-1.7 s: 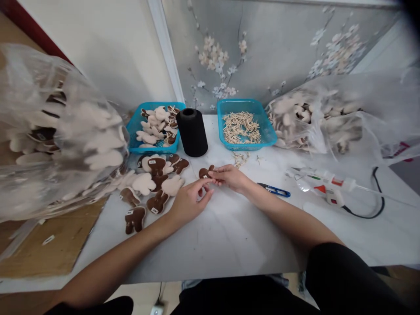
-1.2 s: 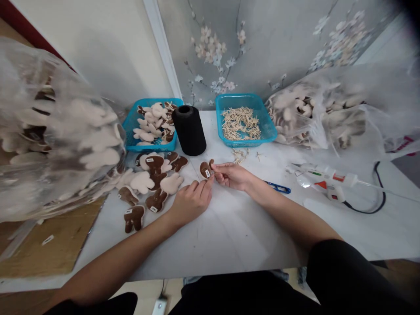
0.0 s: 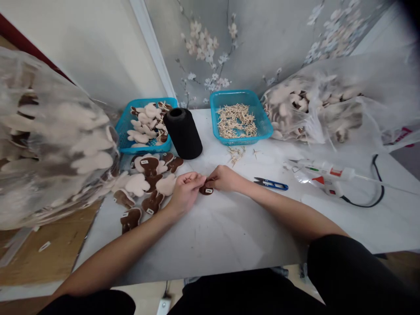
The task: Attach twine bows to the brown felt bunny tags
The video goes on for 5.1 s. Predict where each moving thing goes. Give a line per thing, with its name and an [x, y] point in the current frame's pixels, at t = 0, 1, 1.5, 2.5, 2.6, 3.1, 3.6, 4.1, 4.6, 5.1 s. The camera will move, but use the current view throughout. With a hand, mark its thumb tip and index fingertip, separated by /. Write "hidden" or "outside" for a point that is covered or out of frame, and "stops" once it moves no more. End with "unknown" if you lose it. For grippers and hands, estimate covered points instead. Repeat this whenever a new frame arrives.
brown felt bunny tag with cream back: [207, 187] [234, 174] [233, 178] [231, 196] [233, 196] [227, 182] [228, 193] [233, 196] [236, 196] [233, 201]
blue thread snips: [271, 184] [271, 184] [271, 184] [271, 184] [271, 184] [271, 184] [271, 184] [271, 184] [267, 178] [259, 186]
left hand: [204, 176]/[186, 184] [213, 144]/[203, 145] [236, 184]/[233, 184] [229, 203]/[229, 204] [229, 203]/[230, 203] [229, 187]/[220, 188] [231, 196]/[226, 196] [222, 199]/[228, 201] [233, 200]/[240, 196] [232, 196]/[230, 198]
right hand: [208, 184]/[216, 190] [237, 171]/[242, 181] [238, 176]/[242, 186] [237, 186]/[236, 190] [238, 187]/[236, 192] [239, 188]/[234, 189] [239, 194]/[229, 194] [242, 190]/[238, 192] [265, 181]/[267, 177] [259, 190]/[256, 185]

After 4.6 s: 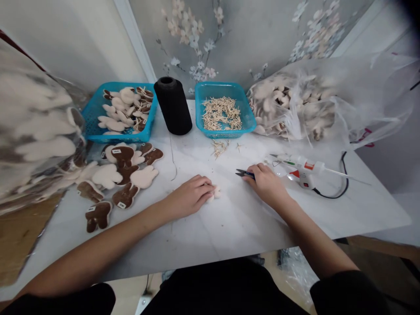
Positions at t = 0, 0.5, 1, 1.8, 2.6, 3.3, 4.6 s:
blue thread snips: [247, 174] [238, 181] [223, 193] [222, 192] [224, 191] [223, 189] [233, 198]
left hand: [212, 194]/[219, 191] [211, 191]/[209, 194] [210, 189]/[211, 192] [210, 189]/[211, 192] [213, 191]/[213, 190] [211, 186]/[212, 190] [48, 235]/[48, 241]
right hand: [246, 177]/[247, 173] [238, 184]/[236, 180] [225, 196]/[223, 193] [225, 195]/[222, 191] [226, 195]/[222, 190] [224, 192]/[221, 189] [233, 200]/[225, 193]

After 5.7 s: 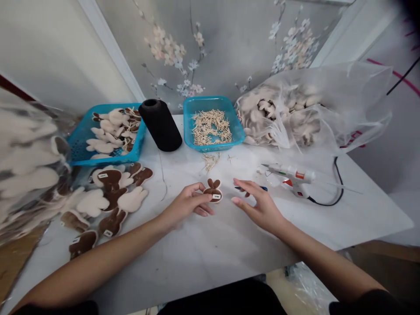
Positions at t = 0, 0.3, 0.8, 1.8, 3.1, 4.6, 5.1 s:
brown felt bunny tag with cream back: [213, 192] [216, 196] [217, 195] [215, 204] [222, 205] [216, 198] [216, 197]
white hot glue gun: [294, 178] [294, 178] [294, 178] [294, 178] [294, 178] [256, 193] [257, 193]
left hand: [214, 194]/[209, 196] [218, 202]/[214, 203] [216, 200]/[214, 206] [216, 195]/[214, 200] [221, 210]/[219, 215] [212, 201]/[210, 208] [213, 201]/[211, 208]
right hand: [235, 199]/[232, 181] [217, 195]/[217, 195] [217, 200]/[218, 199] [213, 207]/[218, 208] [220, 205]/[224, 210] [252, 203]/[264, 213] [253, 203]/[266, 213]

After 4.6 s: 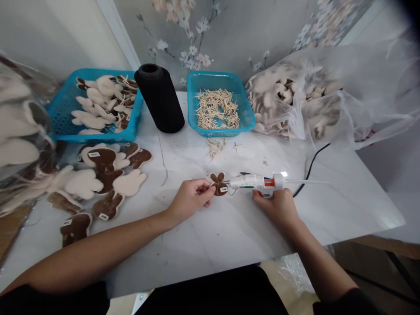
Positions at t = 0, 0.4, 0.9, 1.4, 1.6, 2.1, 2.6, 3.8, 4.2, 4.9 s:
brown felt bunny tag with cream back: [219, 186] [220, 185] [219, 184] [215, 182] [214, 182] [209, 184] [207, 177] [206, 199] [206, 201] [205, 203]
white hot glue gun: [262, 183] [264, 183] [294, 179] [306, 168] stops
small twine bow: [236, 146] [236, 146] [236, 146] [236, 146] [236, 146] [227, 159] [224, 181] [209, 192] [207, 197] [206, 198]
left hand: [215, 189]/[213, 196] [216, 188]/[214, 196] [214, 186]/[212, 193] [211, 183]/[208, 192] [209, 182]/[205, 192] [206, 185]/[200, 194] [202, 178]/[200, 186] [204, 198]/[198, 204] stops
right hand: [256, 193]/[267, 203] [257, 193]/[269, 204] [277, 182]/[286, 189] [299, 187]/[317, 188] [267, 186]/[275, 182] [230, 160]/[225, 159] [232, 182]/[227, 182] [216, 191]/[214, 194] [214, 195]/[213, 197] [214, 197]/[211, 198]

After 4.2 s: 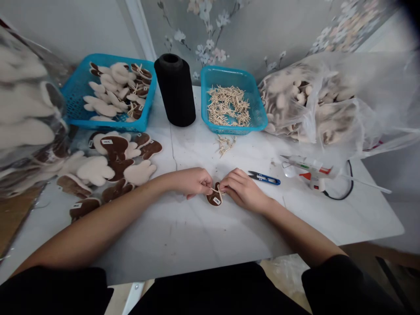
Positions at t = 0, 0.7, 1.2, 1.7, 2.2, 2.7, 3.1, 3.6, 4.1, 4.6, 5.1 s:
brown felt bunny tag with cream back: [215, 195] [214, 197] [214, 196] [214, 196] [214, 197] [271, 171] [325, 162] [321, 163] [299, 159] [299, 171] [308, 177]
small twine bow: [217, 191] [214, 192] [214, 194] [214, 196] [214, 197] [311, 165] outside [415, 152] [356, 146] hidden hidden
left hand: [212, 194]/[205, 197] [213, 194]/[207, 198] [212, 195]/[206, 198] [212, 196]/[206, 198] [211, 196]/[206, 199] [259, 174]/[258, 173] [311, 163]/[327, 160] [307, 165]/[317, 166] [289, 163]/[287, 162] [295, 178]/[301, 165] [303, 186]/[297, 202]
right hand: [223, 189]/[222, 191] [223, 191]/[219, 192] [221, 194]/[218, 194] [221, 195]/[218, 195] [221, 195]/[219, 195] [275, 177]/[265, 179] [324, 167]/[312, 172] [320, 166]/[310, 170] [299, 159]/[290, 165] [294, 177]/[299, 166] [298, 184]/[329, 171]

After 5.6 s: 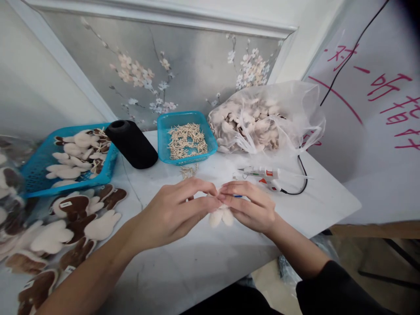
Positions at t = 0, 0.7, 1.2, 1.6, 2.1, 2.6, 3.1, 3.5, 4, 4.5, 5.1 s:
brown felt bunny tag with cream back: [220, 212] [193, 223] [192, 223] [193, 223] [196, 225] [197, 227] stops
blue thread snips: [238, 197] [228, 196] [227, 196] [217, 221] [214, 225] [212, 224] [213, 223] [212, 224] [212, 224] [219, 224] [212, 225]
left hand: [207, 207]/[220, 208] [183, 223]/[193, 222] [188, 226]/[194, 225] [190, 228]/[194, 229] [188, 225]/[191, 229] [187, 225]/[189, 231] [188, 225]/[190, 230] [189, 225]/[190, 231] [189, 224]/[190, 230] stops
right hand: [228, 207]/[218, 201] [223, 202]/[223, 191] [222, 203]/[221, 197] [209, 230]/[208, 221] [207, 233]/[204, 230] [204, 232]/[204, 229] [204, 232]/[204, 228] [204, 233]/[203, 229] [203, 232]/[202, 230] [209, 232]/[207, 228] [203, 234]/[203, 230]

